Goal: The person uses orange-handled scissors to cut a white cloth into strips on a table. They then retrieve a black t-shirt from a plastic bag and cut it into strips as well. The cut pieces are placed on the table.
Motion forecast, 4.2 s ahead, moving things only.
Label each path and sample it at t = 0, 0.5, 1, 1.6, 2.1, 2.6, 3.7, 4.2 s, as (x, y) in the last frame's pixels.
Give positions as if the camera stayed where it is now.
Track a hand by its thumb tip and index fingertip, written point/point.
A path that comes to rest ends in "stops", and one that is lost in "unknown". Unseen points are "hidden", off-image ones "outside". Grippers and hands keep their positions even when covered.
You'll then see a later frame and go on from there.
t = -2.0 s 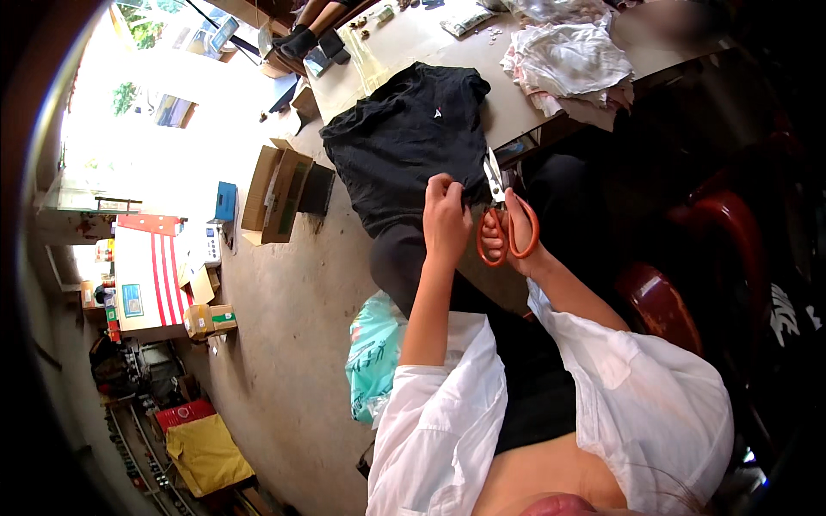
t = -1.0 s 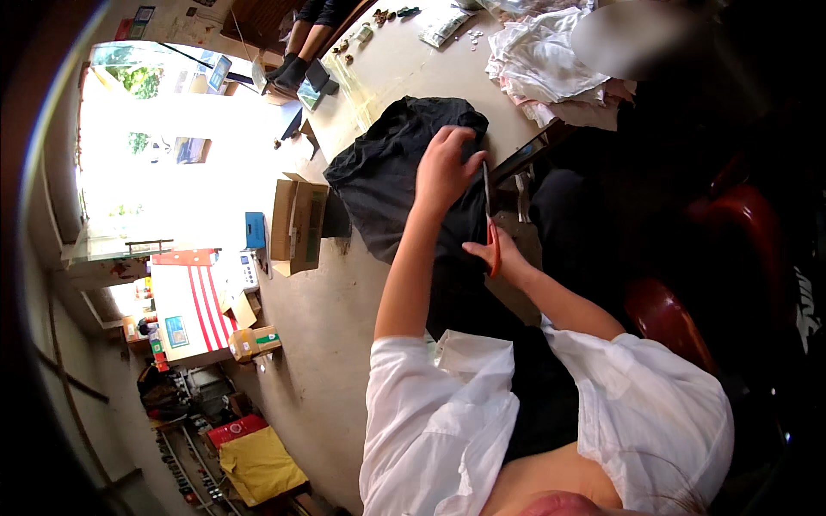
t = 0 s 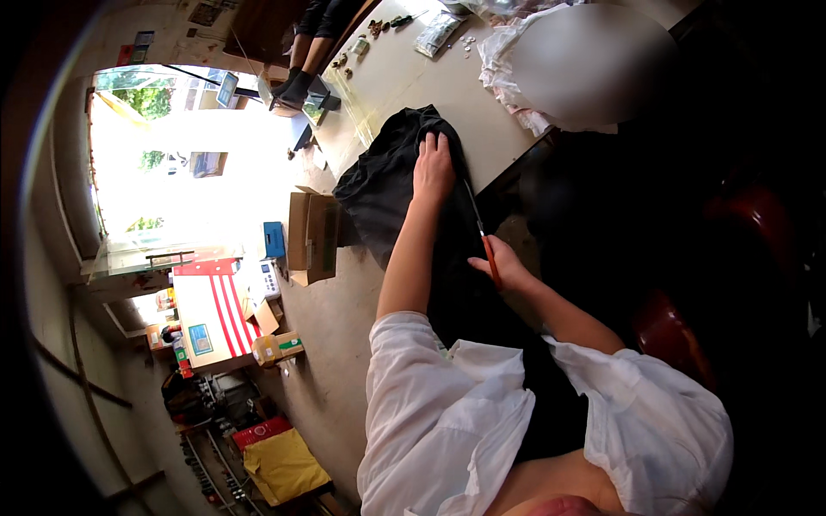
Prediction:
orange-handled scissors: (484, 236) (482, 237) (485, 234) (498, 230) (500, 226) (495, 222) (486, 210) (489, 212)
black t-shirt: (405, 181) (415, 186) (430, 176) (426, 182) (420, 187) (418, 179) (423, 165) (418, 171)
left hand: (444, 156)/(442, 135) (413, 128)/(409, 123) (438, 105)/(430, 89) (487, 217)/(476, 211) (471, 233)/(469, 226) (466, 127)/(459, 108) (476, 98)/(473, 82) (478, 208)/(467, 195)
right hand: (468, 263)/(482, 249) (469, 262)/(478, 246) (467, 257)/(477, 238) (493, 227)/(474, 230) (502, 237)/(484, 240) (507, 252)/(487, 231) (492, 224)/(472, 219) (506, 214)/(474, 212)

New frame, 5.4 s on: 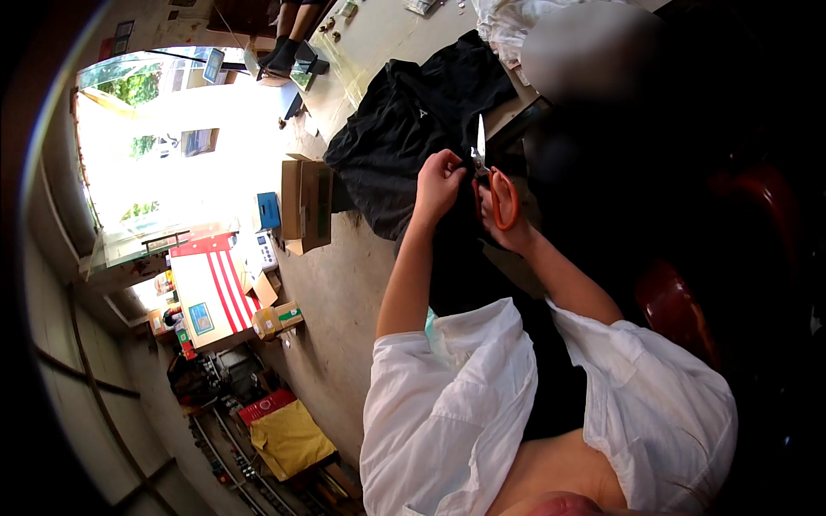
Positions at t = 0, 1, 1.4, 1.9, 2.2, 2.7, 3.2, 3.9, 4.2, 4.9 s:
orange-handled scissors: (489, 175) (501, 176) (503, 181) (423, 129) (482, 147) (500, 152) (507, 139) (489, 143) (483, 147) (492, 144)
black t-shirt: (410, 132) (415, 137) (412, 141) (393, 142) (401, 140) (405, 142) (407, 147) (401, 154) stops
left hand: (462, 168)/(458, 164) (459, 166)/(463, 148) (476, 150)/(481, 123) (404, 114)/(385, 98) (466, 127)/(461, 107) (472, 146)/(475, 138) (475, 153)/(471, 142) (481, 133)/(470, 102) (452, 138)/(431, 104) (466, 139)/(466, 114)
right hand: (499, 171)/(483, 200) (510, 168)/(484, 195) (509, 171)/(484, 199) (414, 129)/(418, 153) (495, 135)/(467, 175) (514, 133)/(470, 157) (510, 125)/(475, 143) (483, 139)/(477, 163) (483, 143)/(473, 173) (502, 134)/(475, 163)

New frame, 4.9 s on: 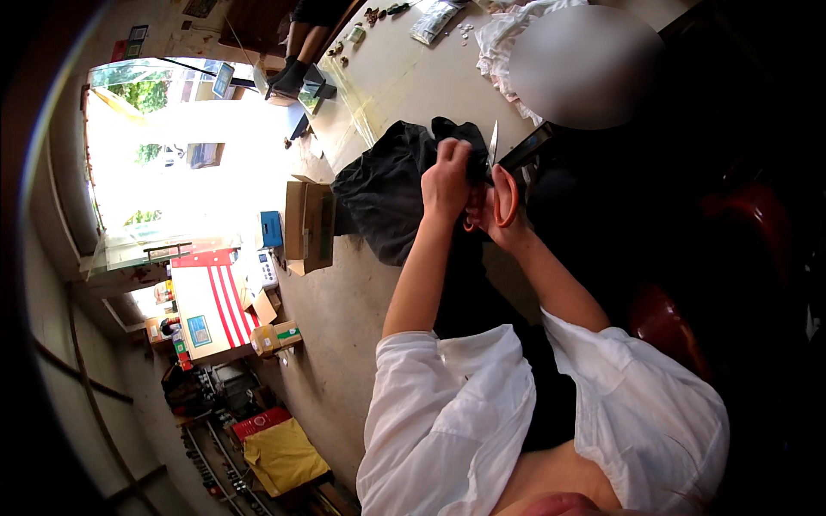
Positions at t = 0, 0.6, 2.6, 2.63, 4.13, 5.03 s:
orange-handled scissors: (492, 175) (491, 174) (494, 184) (494, 183) (510, 154) (516, 70)
black t-shirt: (400, 184) (395, 186) (399, 192) (399, 191) (404, 197) (416, 178)
left hand: (467, 169)/(467, 146) (456, 176)/(459, 157) (452, 137)/(456, 140) (452, 137)/(456, 140) (491, 162)/(493, 161) (398, 161)/(372, 158)
right hand: (501, 165)/(475, 194) (509, 157)/(481, 193) (508, 172)/(479, 200) (509, 172)/(479, 201) (518, 143)/(505, 173) (486, 91)/(502, 80)

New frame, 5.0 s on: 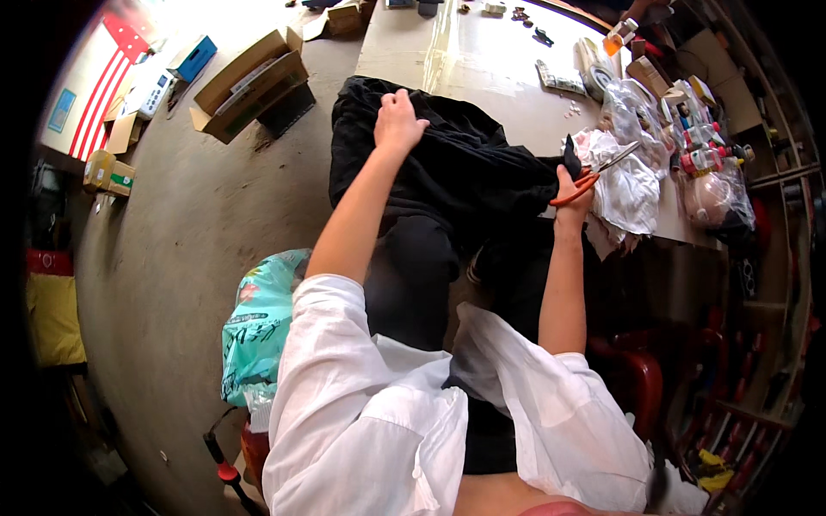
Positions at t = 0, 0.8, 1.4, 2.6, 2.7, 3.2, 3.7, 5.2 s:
orange-handled scissors: (591, 177) (566, 133) (536, 125) (564, 127) (562, 128) (540, 221) (527, 221) (544, 212)
black t-shirt: (429, 152) (435, 131) (423, 124) (440, 127) (429, 129) (421, 134) (420, 133) (430, 135)
left hand: (426, 123)/(407, 96) (517, 152)/(516, 138) (465, 100)/(466, 83) (498, 192)/(507, 167) (495, 186)/(500, 165) (495, 161)/(497, 156) (505, 168)/(508, 164) (518, 155)/(529, 182)
right hand: (559, 163)/(571, 168) (551, 126)/(560, 146) (520, 137)/(538, 139) (556, 125)/(546, 144) (566, 131)/(545, 147) (575, 210)/(520, 231) (562, 207)/(511, 233) (576, 204)/(533, 225)

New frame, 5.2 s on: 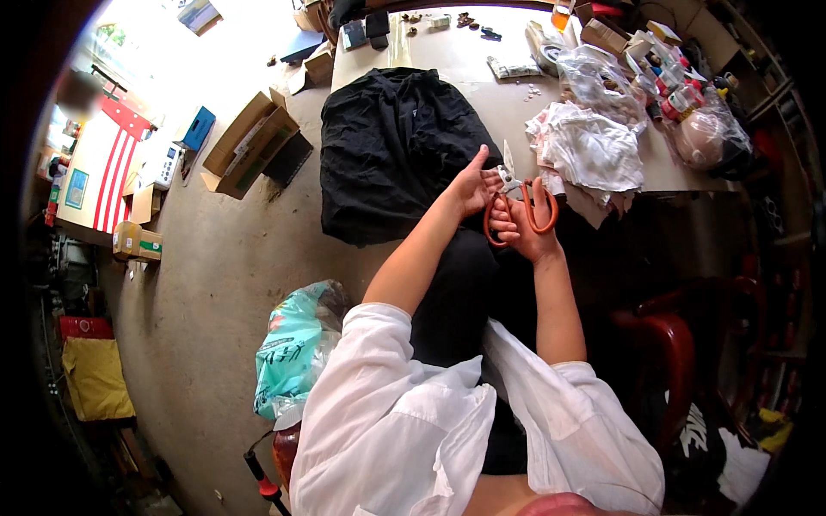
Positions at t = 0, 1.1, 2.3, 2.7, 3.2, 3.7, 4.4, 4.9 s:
orange-handled scissors: (514, 192) (519, 190) (506, 173) (515, 165) (502, 164) (498, 172) (501, 165) (488, 173)
left hand: (485, 149)/(505, 171) (479, 156)/(494, 168) (476, 176)/(491, 182) (482, 190)/(489, 187) (450, 196)/(454, 195) (477, 160)/(467, 144) (478, 165)/(477, 165) (458, 173)/(450, 167)
right hand: (543, 176)/(506, 207) (529, 176)/(512, 205) (519, 159)/(501, 181) (527, 150)/(502, 174) (520, 147)/(499, 176) (512, 153)/(489, 185) (511, 146)/(491, 182) (492, 154)/(488, 188)

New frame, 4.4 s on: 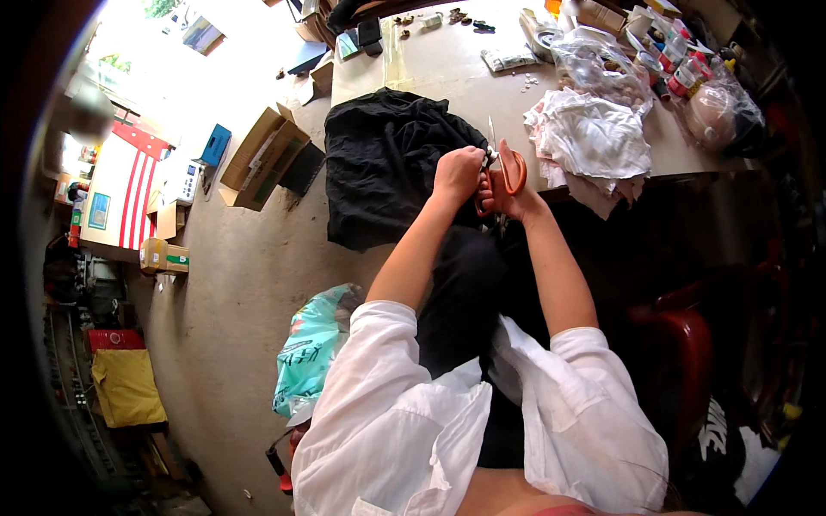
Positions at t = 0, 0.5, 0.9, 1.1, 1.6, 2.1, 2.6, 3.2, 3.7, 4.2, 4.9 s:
orange-handled scissors: (497, 161) (485, 170) (483, 168) (479, 171) (473, 171) (466, 183) (457, 190) (463, 180) stops
black t-shirt: (400, 161) (390, 164) (389, 164) (390, 164) (390, 174) (388, 175) (383, 179) stops
left hand: (477, 163)/(476, 163) (457, 173)/(449, 168) (461, 155)/(456, 154) (458, 164)/(457, 165) (455, 192)/(452, 194) (453, 198)/(454, 192) (415, 156)/(407, 156) (407, 128)/(398, 128) (410, 115)/(402, 110) (450, 179)/(428, 155) (445, 172)/(435, 161)
right hand: (505, 141)/(488, 180) (486, 151)/(486, 185) (480, 156)/(483, 190) (476, 156)/(476, 188) (471, 158)/(467, 181) (462, 171)/(466, 200) (443, 187)/(463, 206) (458, 171)/(469, 201) (454, 172)/(468, 202) (459, 171)/(463, 199) (456, 175)/(461, 200)

